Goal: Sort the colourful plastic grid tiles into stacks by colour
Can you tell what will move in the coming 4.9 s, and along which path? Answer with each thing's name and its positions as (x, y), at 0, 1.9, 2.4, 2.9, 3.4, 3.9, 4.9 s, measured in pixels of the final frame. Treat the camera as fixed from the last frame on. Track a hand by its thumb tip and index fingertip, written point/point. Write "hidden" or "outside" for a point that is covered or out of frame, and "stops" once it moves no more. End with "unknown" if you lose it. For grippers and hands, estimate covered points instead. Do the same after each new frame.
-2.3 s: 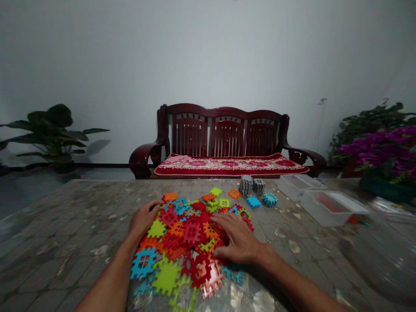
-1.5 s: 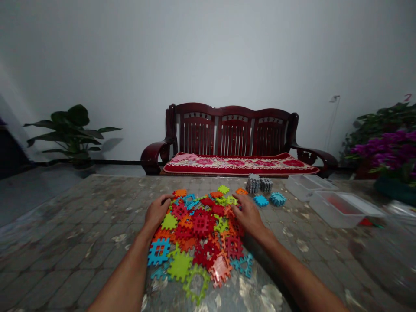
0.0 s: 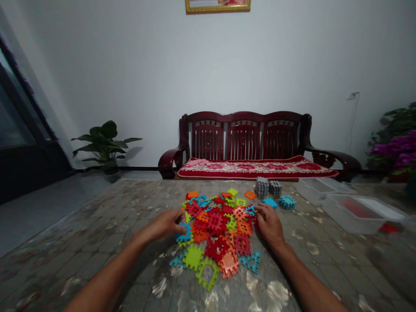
left hand: (182, 232)/(180, 226) (242, 191)/(240, 195) (205, 184)/(207, 186) (195, 192)/(197, 192) (199, 190)/(203, 191) (186, 198)/(189, 200) (186, 202)/(188, 201)
right hand: (259, 214)/(253, 209) (260, 214)/(252, 207) (260, 212)/(254, 206) (254, 212)/(249, 209) (252, 212)/(246, 210) (253, 201)/(246, 197) (259, 200)/(252, 199)

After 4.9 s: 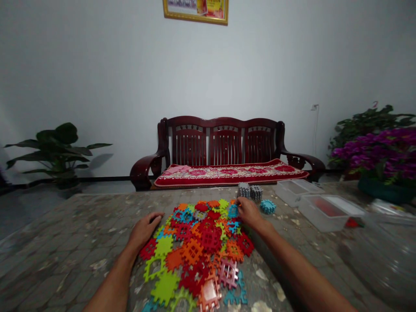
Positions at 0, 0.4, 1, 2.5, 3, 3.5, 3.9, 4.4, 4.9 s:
blue grid tile: (233, 211) (251, 223) (251, 223) (251, 207) stops
red grid tile: hidden hidden hidden hidden (239, 226) (246, 217) (261, 224) (264, 221) (279, 218)
right hand: (241, 208)/(235, 207) (267, 231)/(258, 223) (256, 230)/(254, 217) (242, 227)/(242, 228) (242, 228)/(242, 224) (247, 217)/(249, 218) (273, 230)/(267, 221) (267, 227)/(266, 221) (280, 222)/(283, 221)

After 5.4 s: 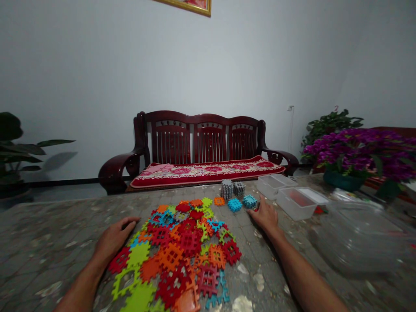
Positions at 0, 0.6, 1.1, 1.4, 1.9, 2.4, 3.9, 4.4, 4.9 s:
red grid tile: (256, 207) (258, 208) (260, 210) (261, 210) (263, 210) (265, 211) (265, 211) hidden hidden
red grid tile: (231, 252) (231, 252) (231, 252) (231, 252) (231, 252) (231, 250) (267, 206) (265, 208) (264, 210)
right hand: (251, 209)/(261, 195) (250, 203)/(257, 194) (252, 206)/(261, 195) (261, 212)/(264, 202) (257, 210)/(256, 206) (235, 261)/(229, 243) (265, 209)/(268, 198) (264, 212)/(267, 199) (255, 210)/(253, 204)

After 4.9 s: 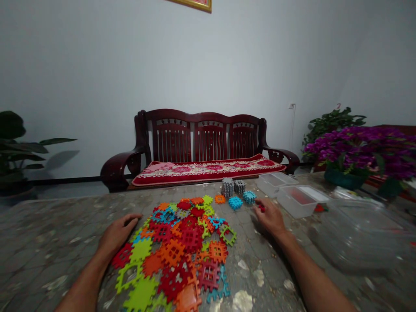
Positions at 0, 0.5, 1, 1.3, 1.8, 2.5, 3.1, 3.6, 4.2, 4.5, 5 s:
red grid tile: hidden hidden (224, 237) (227, 234) (227, 222) (249, 215) (255, 209) (252, 210) (253, 208) (272, 202) (272, 205)
lime green open-frame tile: (228, 235) (226, 232) (232, 227) (234, 227) (234, 223) (240, 229) stops
right hand: (256, 208)/(253, 202) (224, 230)/(224, 226) (229, 232)/(228, 224) (233, 233)/(228, 225) (228, 229)/(227, 222) (249, 216)/(251, 208) (265, 206)/(262, 199) (256, 214)/(254, 214) (256, 212)/(257, 209) (272, 205)/(275, 200) (271, 205)/(278, 204)

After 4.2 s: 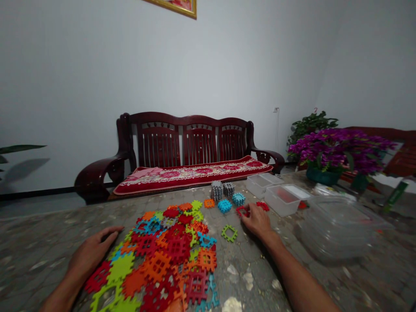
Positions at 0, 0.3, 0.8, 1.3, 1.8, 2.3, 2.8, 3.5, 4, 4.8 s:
red grid tile: (242, 210) (260, 203) (260, 206) (260, 203) (256, 207) stops
lime green open-frame tile: (229, 233) (229, 233) (229, 233) (229, 233) (229, 233) (229, 233) (229, 233) (233, 223) (235, 219) (237, 215)
right hand: (245, 214)/(246, 211) (260, 206)/(263, 201) (259, 206)/(265, 204) (260, 205)/(267, 199) (256, 211)/(261, 201) (253, 208)/(259, 201) (229, 230)/(228, 221) (237, 219)/(237, 218) (233, 222)/(236, 215) (237, 218)/(239, 213)

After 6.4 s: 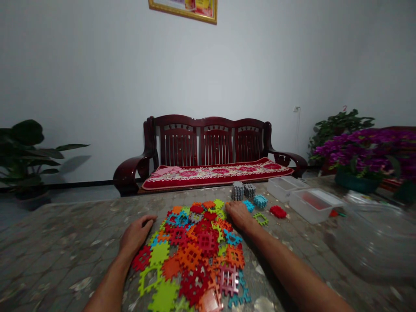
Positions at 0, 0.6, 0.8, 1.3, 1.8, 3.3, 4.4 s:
orange grid tile: (223, 224) (223, 224) (221, 222) (235, 209) (232, 214) (222, 202) (228, 208)
right hand: (230, 210)/(227, 211) (229, 211)/(229, 206) (220, 222)/(219, 213) (234, 203)/(233, 212) (238, 214)/(235, 207) (224, 206)/(226, 198) (240, 223)/(243, 223)

